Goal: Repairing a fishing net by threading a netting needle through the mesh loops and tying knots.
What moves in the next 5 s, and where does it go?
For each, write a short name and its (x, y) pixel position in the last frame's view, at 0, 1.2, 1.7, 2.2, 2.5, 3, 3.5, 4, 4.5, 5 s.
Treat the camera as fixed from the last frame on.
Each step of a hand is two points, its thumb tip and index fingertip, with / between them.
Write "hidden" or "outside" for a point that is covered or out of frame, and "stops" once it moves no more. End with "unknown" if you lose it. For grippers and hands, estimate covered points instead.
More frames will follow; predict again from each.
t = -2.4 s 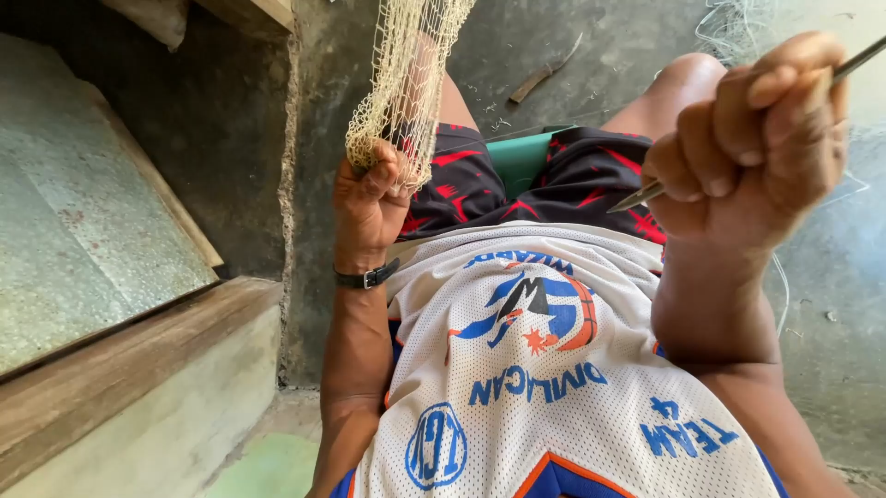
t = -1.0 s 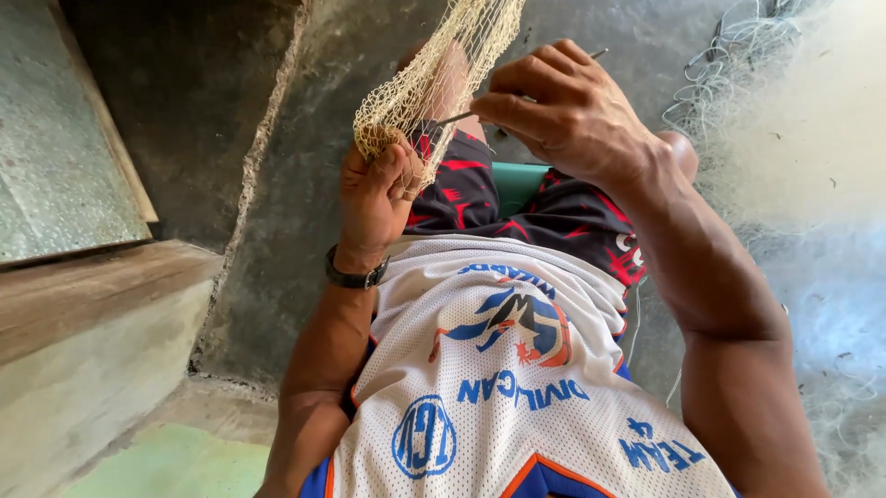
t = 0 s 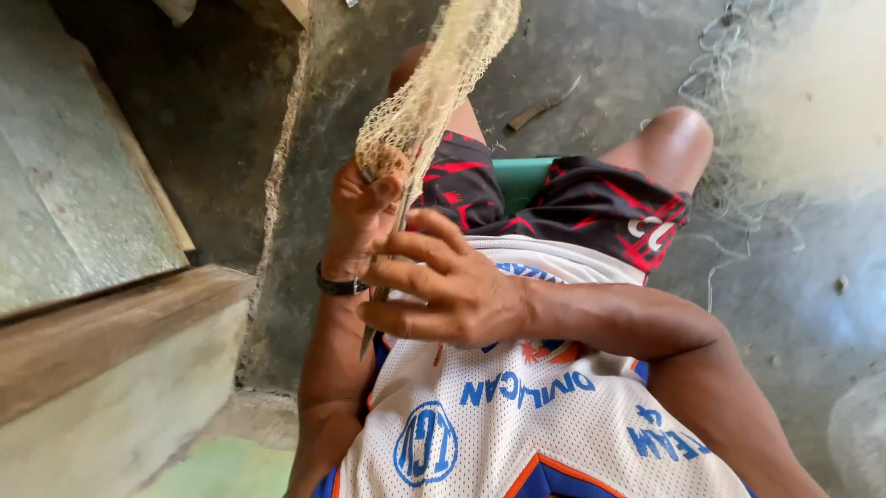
beige fishing net: (435, 86) (426, 77) (459, 84) (456, 88) (454, 91) (461, 93) (426, 94) (427, 97) (419, 83) (420, 82)
gray netting needle: (386, 260) (429, 280) (449, 255) (477, 195) (479, 196) (524, 148) (643, 209) (509, 214) hidden hidden
left hand: (397, 174)/(399, 145) (387, 156)/(400, 167) (426, 177)/(425, 186) (428, 174)/(430, 185) (431, 171)/(433, 182) (442, 165)/(443, 174) (402, 140)/(397, 169) (405, 146)/(406, 150) (372, 132)/(384, 141) (371, 136)/(384, 147)
right hand: (382, 319)/(365, 311) (406, 265)/(382, 285) (427, 246)/(414, 244) (466, 189)/(457, 176) (477, 186)/(469, 165) (513, 155)/(508, 145) (652, 214)/(639, 205) (483, 219)/(481, 205) (463, 253)/(450, 237) (444, 284)/(427, 278)

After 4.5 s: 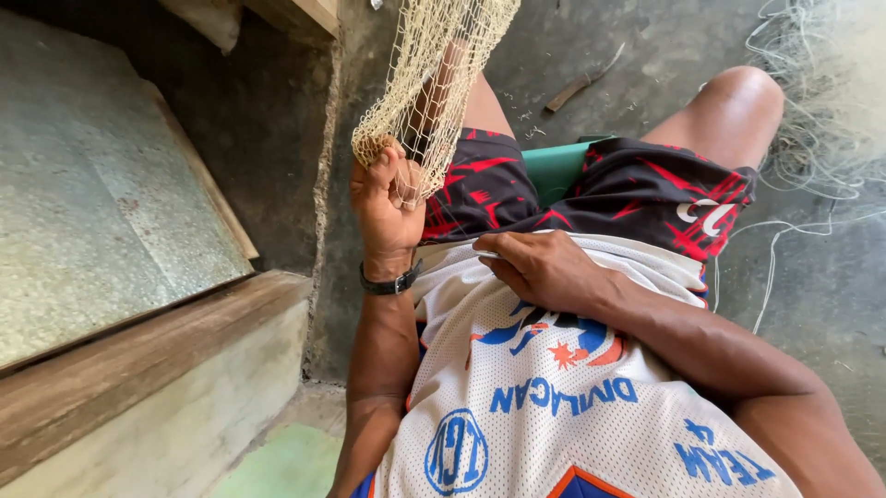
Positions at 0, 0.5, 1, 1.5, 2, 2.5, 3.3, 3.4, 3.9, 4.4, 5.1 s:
beige fishing net: (429, 91) (432, 89) (430, 98) (415, 102) (421, 92) (430, 85) (429, 90) (430, 89) (434, 83) (432, 83) (425, 65)
gray netting needle: hidden hidden hidden hidden (522, 336) (557, 319) (642, 239) (658, 228) (585, 331) (593, 354) (492, 375)
left hand: (387, 147)/(400, 154) (387, 150)/(401, 158) (384, 152)/(402, 164) (371, 161)/(386, 171) (388, 172)/(389, 172) (350, 158)/(392, 167) (392, 176)/(386, 170) (394, 180)/(389, 176) (374, 160)/(387, 175) (378, 164)/(389, 174) (392, 187)/(369, 174)
right hand: (487, 259)/(473, 243) (469, 291)/(453, 286) (446, 308)/(437, 307) (431, 311)/(431, 318) (501, 343)/(483, 349) (528, 330)/(503, 330) (606, 251)/(586, 253) (619, 238)/(597, 236) (547, 332)/(514, 337) (544, 351)/(514, 366) (466, 395)/(443, 376)

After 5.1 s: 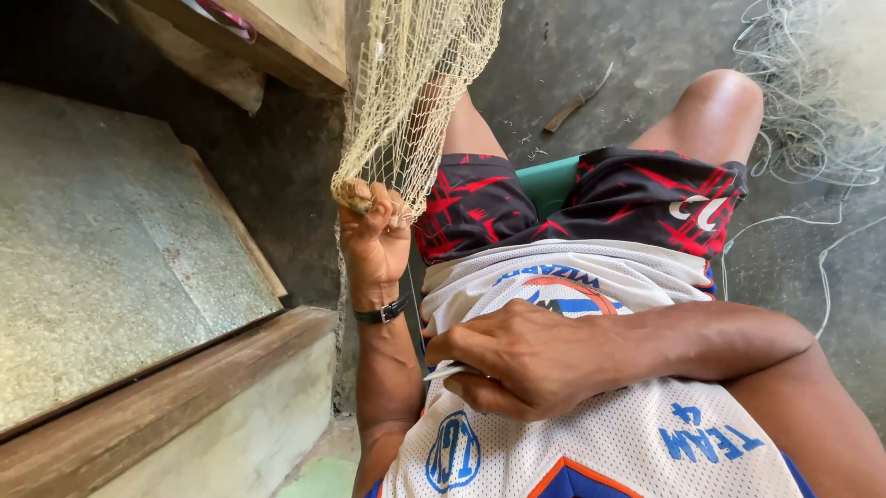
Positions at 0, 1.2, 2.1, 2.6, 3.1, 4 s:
beige fishing net: (407, 100) (390, 99) (412, 102) (420, 93) (435, 108) (455, 98)
gray netting needle: (478, 362) (377, 386) (330, 382) (446, 123) (456, 174) (534, 137)
left hand: (388, 208)/(367, 198) (361, 212)/(354, 205) (377, 189)/(375, 188) (374, 185)/(372, 183) (389, 181)/(390, 181) (427, 175)/(427, 177)
right hand: (455, 381)/(433, 366) (367, 411)/(341, 367) (339, 429)/(318, 367) (442, 138)/(426, 113) (454, 177)/(449, 169) (542, 150)/(513, 130)

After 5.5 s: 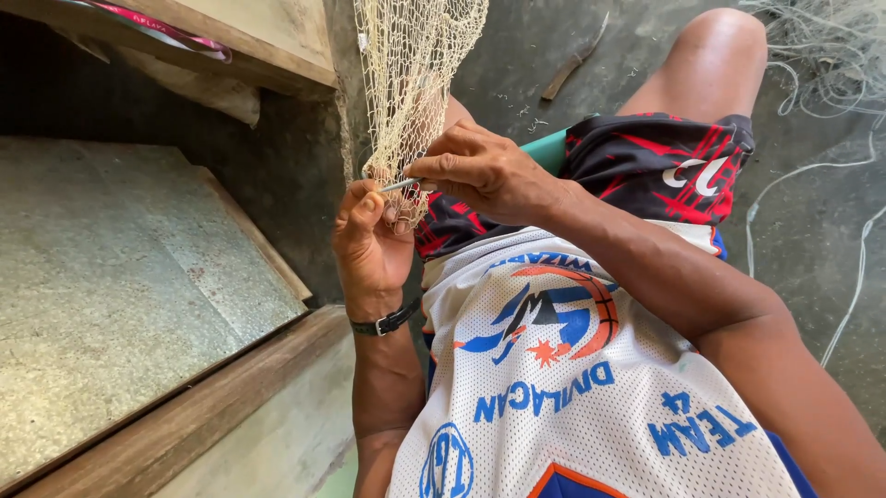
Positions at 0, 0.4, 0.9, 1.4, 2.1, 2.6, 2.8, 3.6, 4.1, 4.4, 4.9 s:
beige fishing net: (410, 97) (428, 81) (402, 96) (406, 98) (432, 83) (412, 83) (404, 87) (424, 107) (487, 90) (549, 94) (533, 105)
gray netting needle: (422, 178) (397, 201) (565, 172) (505, 260) (449, 341) (446, 337) (446, 345) (504, 148) (581, 181) (652, 193) (657, 174)
left hand: (373, 195)/(377, 183) (420, 188)/(415, 185) (409, 180)/(405, 185) (412, 188)/(405, 192) (425, 196)/(427, 198) (403, 155)/(410, 175) (390, 145)/(400, 165) (400, 181)/(402, 190) (415, 176)/(413, 177) (486, 175)/(523, 141) (496, 151)/(505, 151)
right hand: (419, 184)/(403, 172) (391, 214)/(381, 186) (556, 189)/(538, 182) (483, 289)/(484, 287) (445, 344)/(443, 338) (440, 342)/(441, 336) (442, 348)/(442, 341) (486, 149)/(479, 153) (570, 131)/(575, 133) (635, 153)/(639, 157) (621, 157)/(634, 156)

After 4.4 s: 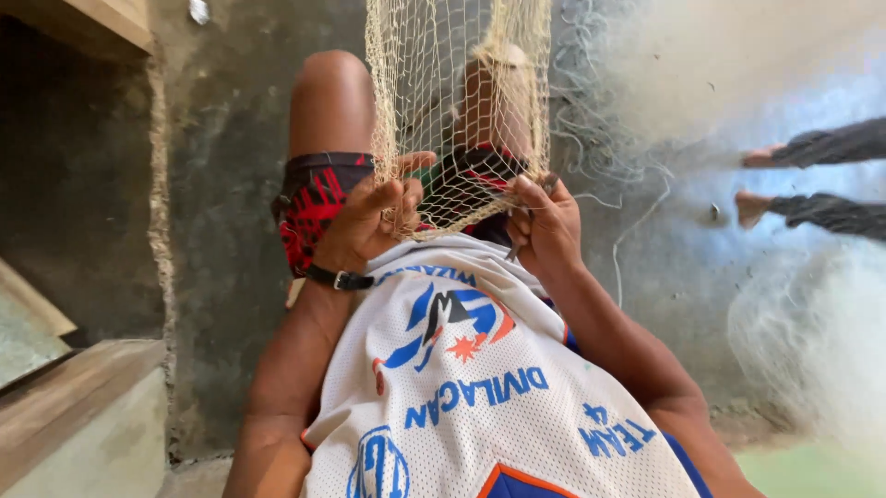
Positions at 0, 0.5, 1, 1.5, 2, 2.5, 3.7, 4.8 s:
beige fishing net: (457, 116) (446, 123) (468, 132) (459, 122) (453, 114) stops
gray netting needle: (532, 216) (536, 200) (529, 196) (558, 220) (541, 291) (507, 305) (453, 196) (509, 171)
left hand: (397, 182)/(426, 156) (412, 159)/(418, 161) (448, 172)/(448, 171) (427, 164)/(445, 166) (427, 182)/(438, 168) (414, 171)/(426, 173) (408, 167)/(420, 170) (419, 176)/(432, 179)
right hand: (521, 181)/(522, 185) (511, 182)/(519, 183) (502, 183)/(512, 179) (530, 217)/(528, 213) (514, 288)/(508, 275) (481, 296)/(471, 286) (456, 202)/(451, 184) (525, 171)/(523, 154)

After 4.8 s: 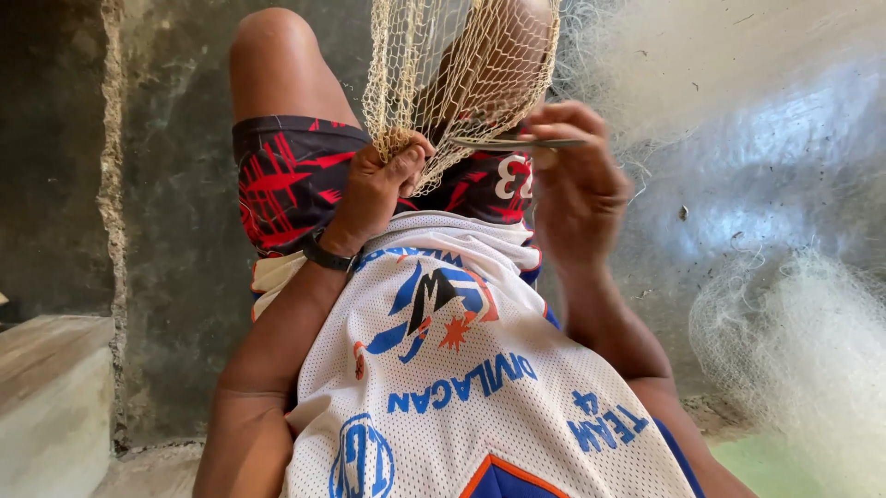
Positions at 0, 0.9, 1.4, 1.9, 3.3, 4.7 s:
gray netting needle: (521, 144) hidden hidden (846, 35) (382, 227) (441, 185)

